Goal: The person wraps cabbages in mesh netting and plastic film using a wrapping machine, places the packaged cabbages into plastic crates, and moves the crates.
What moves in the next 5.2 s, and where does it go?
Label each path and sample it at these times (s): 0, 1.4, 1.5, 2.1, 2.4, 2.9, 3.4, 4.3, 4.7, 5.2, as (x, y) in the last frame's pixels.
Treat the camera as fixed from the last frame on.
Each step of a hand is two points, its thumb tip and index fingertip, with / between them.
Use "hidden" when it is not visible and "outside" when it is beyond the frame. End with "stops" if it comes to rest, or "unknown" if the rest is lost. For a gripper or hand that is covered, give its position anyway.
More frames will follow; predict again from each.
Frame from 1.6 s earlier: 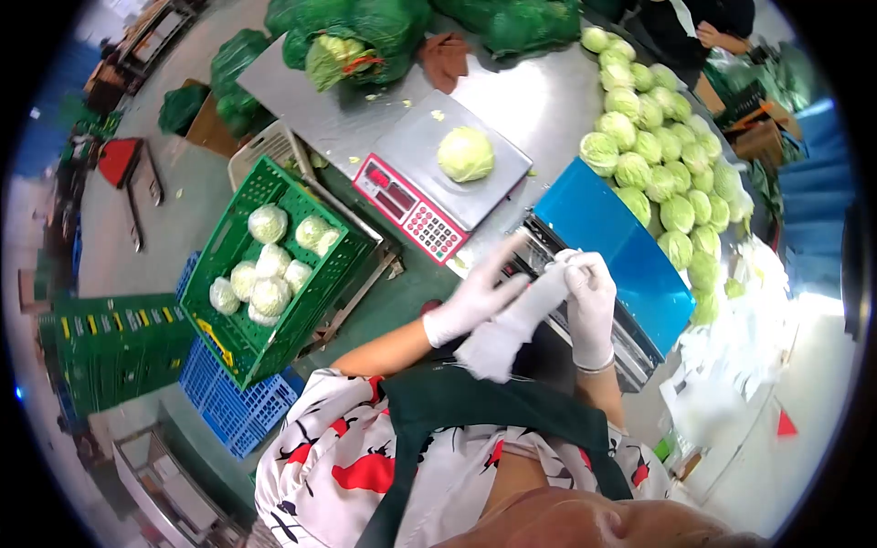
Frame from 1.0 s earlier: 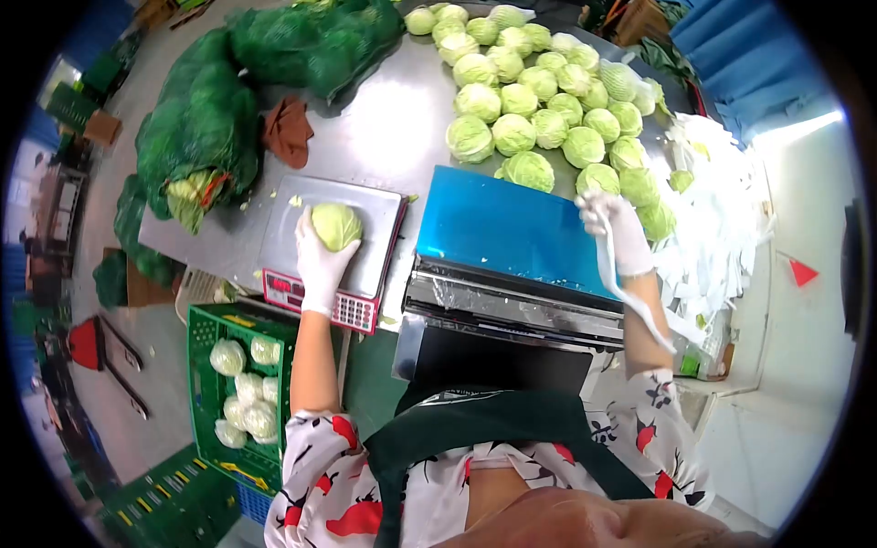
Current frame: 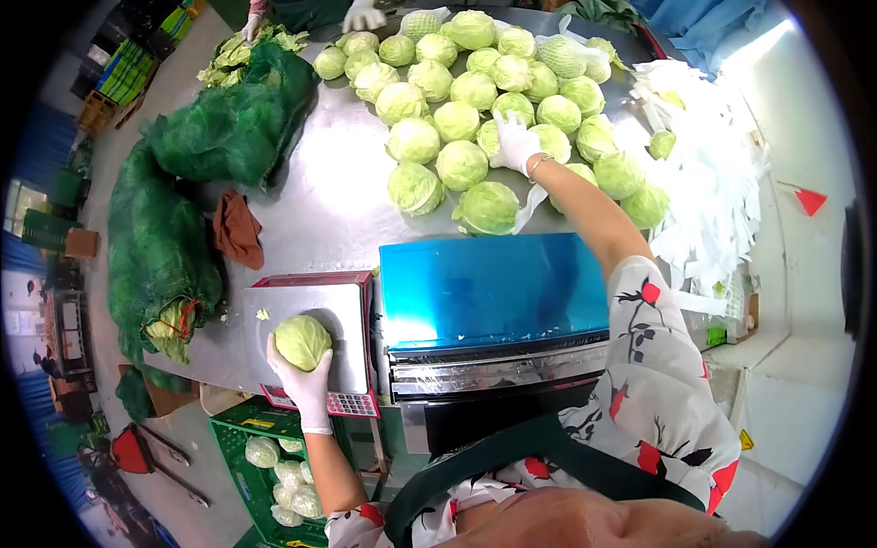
pale green cabbage: (302, 342) (478, 307) (480, 299) (480, 299) (480, 299) (480, 299) (480, 299) (480, 299) (502, 312) (504, 328)
pale green cabbage: (499, 140) (551, 315) (552, 310) (552, 310) (552, 310) (552, 310) (552, 310) (552, 310) (566, 305) (570, 314)
white mesh net sleeve: (529, 205) (629, 399) (641, 434) (543, 418) (570, 424) (565, 461) (514, 357) (538, 317) stops
left hand: (324, 354)/(271, 335) (501, 357)/(454, 310) (529, 406)/(506, 368) (542, 450)/(544, 399) (514, 460)/(526, 450) (503, 481)/(526, 472) (438, 350)/(430, 331) (480, 301)/(477, 254) (490, 314)/(477, 285) (447, 377)/(436, 352)
right hand: (496, 160)/(498, 111) (580, 351)/(598, 305) (669, 374)/(669, 344) (547, 420)/(553, 388) (541, 424)/(536, 399) (641, 428)/(613, 422) (594, 334)/(599, 333) (611, 280)/(603, 245) (589, 271)/(575, 263) (591, 348)/(602, 336)

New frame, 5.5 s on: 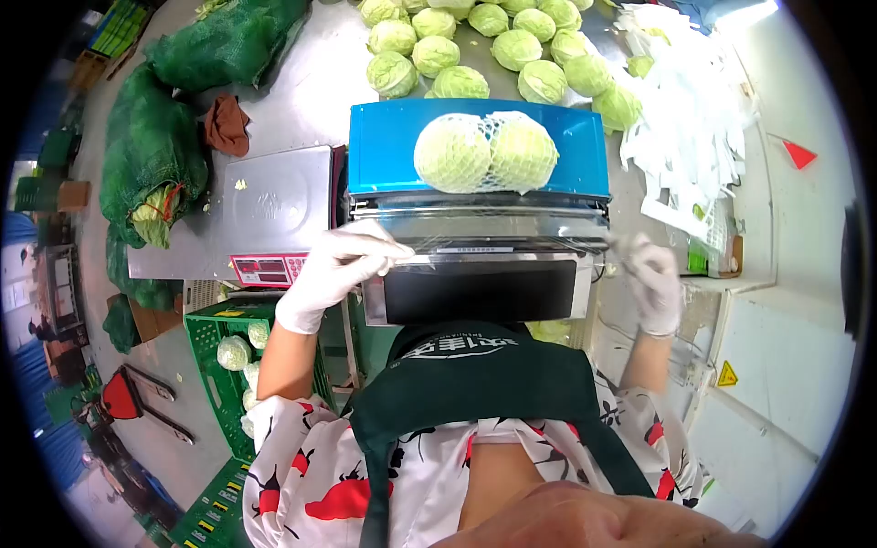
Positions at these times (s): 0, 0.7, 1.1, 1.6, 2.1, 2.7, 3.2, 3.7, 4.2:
pale green cabbage: (452, 152) (449, 139) (459, 308) (451, 295) (452, 327) (474, 363) (453, 234) (419, 131) (381, 172)
pale green cabbage: (522, 153) (517, 140) (526, 311) (515, 296) (516, 322) (538, 326) (498, 263) (478, 147) (435, 192)
white mesh net sleeve: (486, 151) (482, 140) (492, 309) (482, 295) (483, 326) (502, 347) (468, 240) (447, 135) (404, 181)
clear plastic film sheet: (500, 236) (481, 170) (487, 287) (481, 287) (482, 326) (506, 345) (471, 237) (447, 135) (404, 181)
left hand: (392, 254)/(405, 234) (433, 148)/(434, 123) (438, 277)/(456, 300) (429, 320)/(427, 298) (393, 317)/(405, 316) (463, 304)/(468, 319) (394, 248)/(409, 244) (288, 372)/(271, 373) (272, 399)/(252, 406)
right hand: (625, 258)/(621, 242) (527, 145)/(522, 123) (542, 286)/(523, 297) (542, 316)/(532, 305) (556, 313)/(556, 328) (527, 299)/(508, 294) (490, 236)/(471, 222) (474, 111)/(465, 108) (359, 128)/(372, 111)

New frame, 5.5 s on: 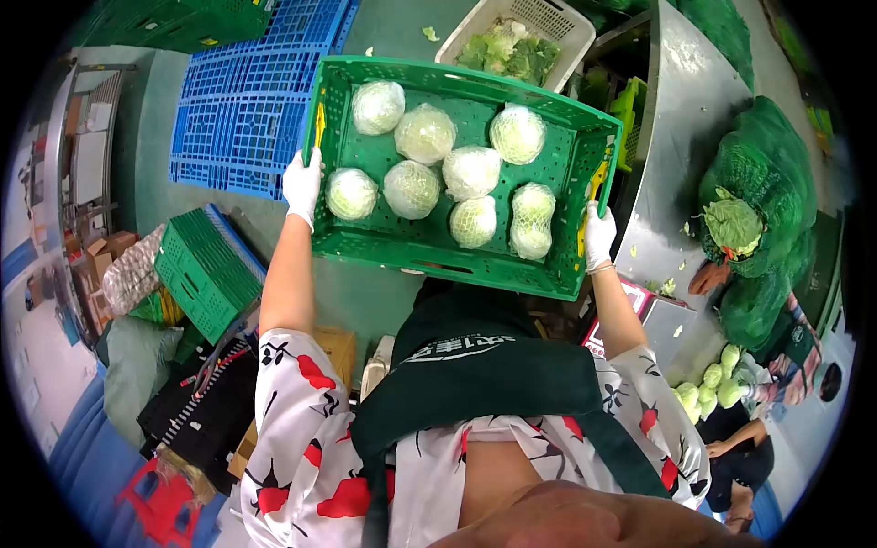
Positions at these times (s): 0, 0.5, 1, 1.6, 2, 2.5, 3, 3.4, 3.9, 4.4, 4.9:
green plastic crate with cabbages: (459, 175) (458, 173) (455, 171) (357, 227) (209, 259) (78, 210) hidden hidden hidden hidden hidden
film-wrapped netted cabbage: (411, 189) (410, 188) (407, 190) (323, 265) (202, 305) (73, 270) hidden hidden hidden hidden hidden
left hand: (319, 149)/(318, 156) (317, 150)/(317, 157) (316, 148)/(320, 159) (239, 256)/(245, 269) (160, 325)/(167, 331) (54, 332)/(59, 320) unknown
right hand: (591, 201)/(590, 208) (596, 203)/(602, 201) (594, 193)/(588, 204) (519, 183)/(523, 204) (234, 175)/(239, 185) unknown

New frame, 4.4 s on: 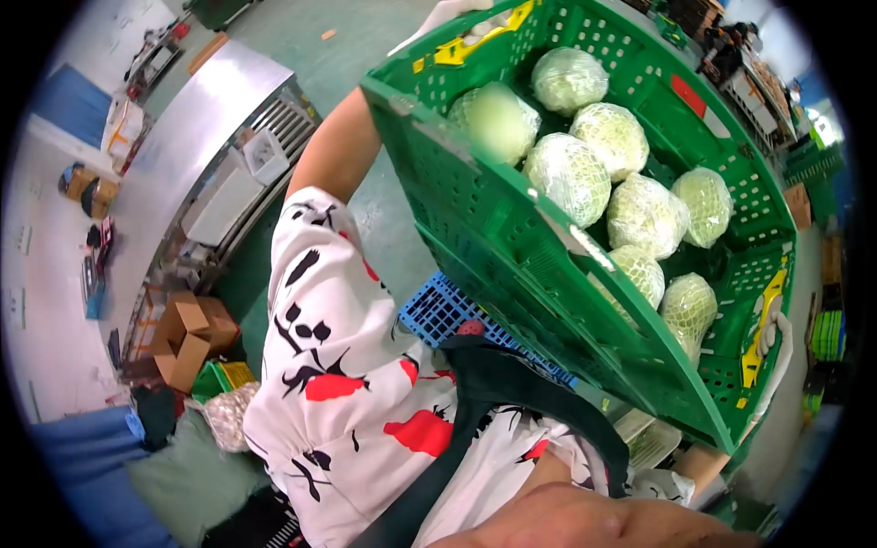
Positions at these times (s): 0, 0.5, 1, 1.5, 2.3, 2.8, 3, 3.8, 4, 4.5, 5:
green plastic crate with cabbages: (603, 212) (616, 205) (660, 234) (667, 252) (726, 322) (755, 434) stops
green folding plastic crate: hidden hidden hidden hidden (628, 506) (628, 506) (628, 506) (628, 506) (628, 506) (622, 491) (624, 484)
film-wrapped netted cabbage: (566, 179) (596, 184) (596, 184) (596, 184) hidden hidden hidden hidden hidden hidden hidden
left hand: (483, 15)/(501, 32) (576, 86)/(624, 46) (598, 181)/(645, 135) (633, 301)/(679, 292) (632, 291)/(680, 294) (728, 287)/(759, 274) (738, 233)/(743, 217) (627, 481)/(629, 486) (610, 496)/(607, 498) (601, 472)/(600, 466) (620, 479)/(623, 466)
right hand: (780, 320)/(772, 313) (780, 332)/(777, 315) (784, 330)/(776, 320) (780, 329)/(774, 318) (782, 314)/(767, 315) (679, 374)/(671, 370) (554, 472)/(549, 468) (508, 487)/(501, 482) (461, 503)/(462, 496) (464, 544)/(463, 542) outside

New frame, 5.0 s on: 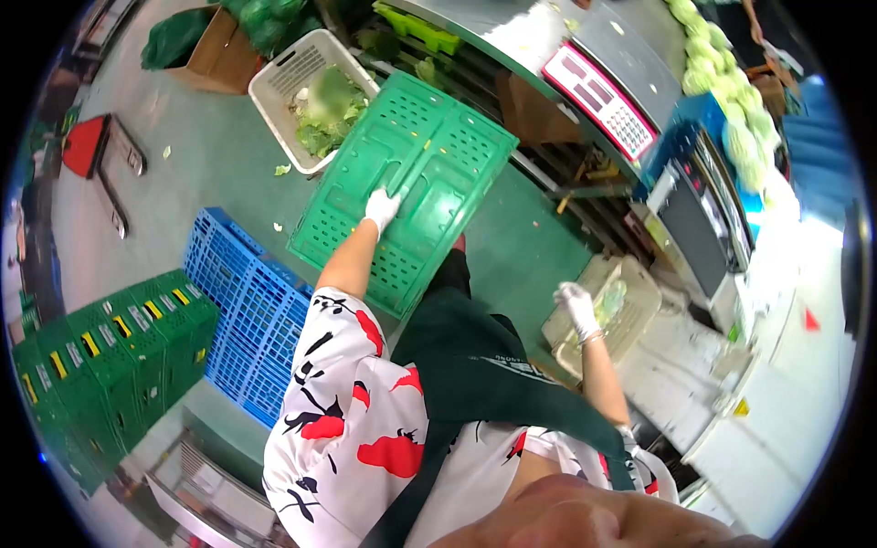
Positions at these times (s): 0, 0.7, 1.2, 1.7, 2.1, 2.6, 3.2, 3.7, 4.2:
green folding plastic crate: (404, 189) (374, 186) (397, 202) (378, 202) (375, 211) (379, 194) (379, 195) (383, 196) (384, 189)
left hand: (400, 194)/(383, 185) (310, 159)/(297, 147) (419, 246)/(415, 237) (398, 271)/(396, 278) (368, 311)/(362, 313) (381, 285)/(371, 272) (309, 280)/(265, 275) (277, 247)/(237, 258) (264, 256)/(246, 242)
right hand: (564, 285)/(559, 285) (395, 199)/(396, 179) (370, 151)/(360, 135) (417, 178)/(423, 157) (442, 149)/(451, 138) (479, 88)/(490, 90) (485, 88)/(495, 90) stops

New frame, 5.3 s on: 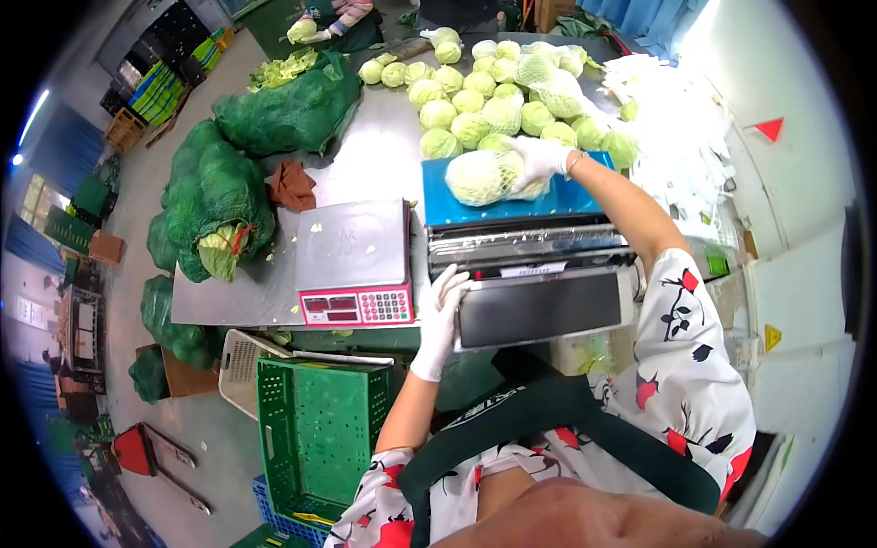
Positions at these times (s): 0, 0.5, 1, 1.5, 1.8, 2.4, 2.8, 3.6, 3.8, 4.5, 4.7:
pale green cabbage: (474, 178) (366, 255) (300, 409) (332, 386) hidden hidden hidden hidden hidden hidden hidden
pale green cabbage: (522, 174) (416, 244) (331, 412) (359, 393) hidden hidden hidden hidden hidden hidden hidden
white mesh net sleeve: (496, 177) (389, 251) (315, 411) (345, 390) hidden hidden hidden hidden hidden hidden hidden
cabbage in white mesh net: (559, 93) (559, 93) (559, 93) (559, 93) (556, 83) (556, 104) (545, 172) (557, 145) (542, 168) (550, 304) (547, 306)
clear plastic film sheet: (496, 177) (389, 251) (315, 411) (345, 390) hidden hidden hidden hidden hidden hidden hidden
clear plastic film sheet: hidden hidden hidden hidden hidden hidden hidden (574, 187) (543, 180) (547, 294) (541, 300)
left hand: (455, 290)/(450, 268) (379, 278)/(392, 260) (310, 416)/(313, 407) (323, 397)/(328, 400) (294, 348)/(279, 351) (497, 147)/(477, 125) (545, 179)/(514, 150) (521, 211)/(495, 168) (536, 203)/(514, 140) (531, 293)/(533, 319) (520, 326)/(520, 324)
right hand: (516, 191)/(507, 143) (424, 272)/(399, 232) (428, 335)/(418, 307) (535, 161)/(548, 137) (558, 106)/(578, 68) (568, 87)/(559, 91) (555, 175)/(568, 153) (661, 219)/(649, 193) (563, 194)/(554, 141) (568, 281)/(555, 306) (589, 319)/(579, 310)

